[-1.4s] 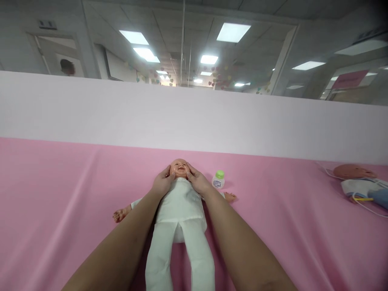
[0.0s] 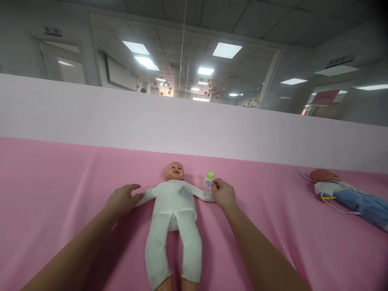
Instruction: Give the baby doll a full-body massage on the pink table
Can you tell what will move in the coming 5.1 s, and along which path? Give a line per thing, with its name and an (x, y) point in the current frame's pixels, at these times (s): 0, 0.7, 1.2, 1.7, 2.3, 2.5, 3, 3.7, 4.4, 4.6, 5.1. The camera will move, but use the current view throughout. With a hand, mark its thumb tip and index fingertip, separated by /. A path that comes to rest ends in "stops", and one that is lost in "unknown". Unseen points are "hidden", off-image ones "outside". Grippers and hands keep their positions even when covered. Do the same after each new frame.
left hand: (146, 194)/(144, 187) (208, 169)/(214, 179) (185, 166)/(193, 176) (160, 177)/(175, 179) (156, 176)/(174, 178) (158, 175)/(180, 178) (151, 174)/(171, 176) (151, 174)/(173, 176) (168, 182)/(171, 181) (170, 184)/(171, 183) (183, 206)/(182, 192)
right hand: (215, 184)/(212, 182) (211, 183)/(209, 170) (210, 182)/(207, 168) (152, 225)/(158, 191) (140, 242)/(151, 198) (153, 218)/(162, 188) (141, 242)/(152, 199) (145, 237)/(154, 197) (178, 229)/(167, 210) (175, 210)/(174, 191) (191, 192)/(189, 187)

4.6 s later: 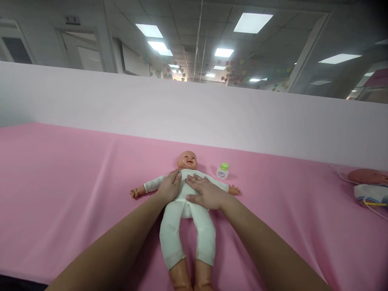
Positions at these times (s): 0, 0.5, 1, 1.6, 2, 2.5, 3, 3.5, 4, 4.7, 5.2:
left hand: (181, 172)/(182, 171) (194, 195)/(194, 180) (201, 196)/(206, 188) (177, 178)/(178, 172) (178, 179)/(178, 173) (179, 180)/(180, 173) (209, 226)/(214, 193) (200, 190)/(198, 177) (180, 178)/(179, 171) (181, 181)/(181, 172) (182, 183)/(182, 171)
right hand: (186, 198)/(185, 179) (202, 181)/(200, 176) (203, 182)/(199, 178) (202, 191)/(200, 181) (175, 208)/(178, 185) (188, 183)/(192, 171) (198, 179)/(201, 182) (201, 183)/(198, 180) (202, 186)/(199, 181) (186, 192)/(188, 175) (199, 181)/(201, 178)

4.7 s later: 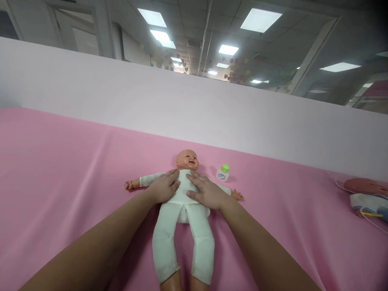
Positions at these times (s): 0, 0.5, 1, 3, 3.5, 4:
left hand: (180, 181)/(179, 171) (180, 184)/(181, 171) (203, 214)/(210, 207) (179, 178)/(180, 171) (161, 180)/(167, 178) unknown
right hand: (185, 194)/(188, 175) (199, 183)/(200, 179) (200, 182)/(201, 181) unknown

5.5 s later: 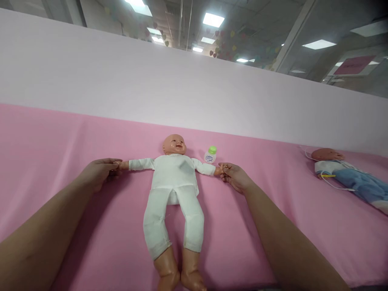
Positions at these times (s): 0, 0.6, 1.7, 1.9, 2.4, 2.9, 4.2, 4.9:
right hand: (219, 168)/(218, 166) (219, 163)/(218, 169) (216, 165)/(218, 175) (217, 164)/(218, 173) (218, 172)/(218, 170) (219, 165)/(218, 167) stops

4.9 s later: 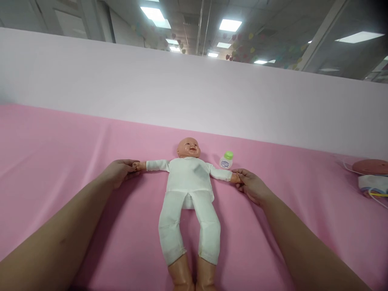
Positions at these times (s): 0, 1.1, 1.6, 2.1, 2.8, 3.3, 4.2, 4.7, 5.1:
left hand: (142, 168)/(140, 163) (141, 167)/(141, 163) (155, 162)/(151, 161) unknown
right hand: (234, 174)/(232, 172) (233, 173)/(232, 168) (224, 172)/(225, 172) (229, 169)/(233, 163) (209, 185)/(201, 178) (230, 169)/(232, 167) (210, 185)/(200, 176) (208, 186)/(198, 179) (227, 169)/(227, 163)

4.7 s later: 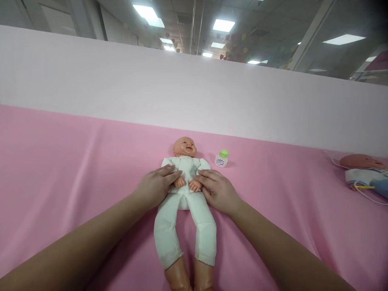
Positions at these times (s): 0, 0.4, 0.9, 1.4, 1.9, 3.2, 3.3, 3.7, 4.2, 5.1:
left hand: (171, 181)/(181, 173) (152, 160)/(152, 159) (154, 157)/(155, 157) (169, 184)/(179, 171) (169, 178)/(172, 165) (172, 184)/(179, 174) (172, 185)/(179, 175) (161, 164)/(160, 163) (145, 157)/(147, 160) (172, 186)/(181, 176)
right hand: (203, 185)/(193, 178) (222, 167)/(222, 162) (223, 165)/(229, 158) (206, 188)/(194, 180) (208, 180)/(204, 169) (203, 186)/(192, 180) (203, 187)/(192, 181) (215, 171)/(218, 165) (224, 166)/(227, 165) (204, 186)/(195, 181)

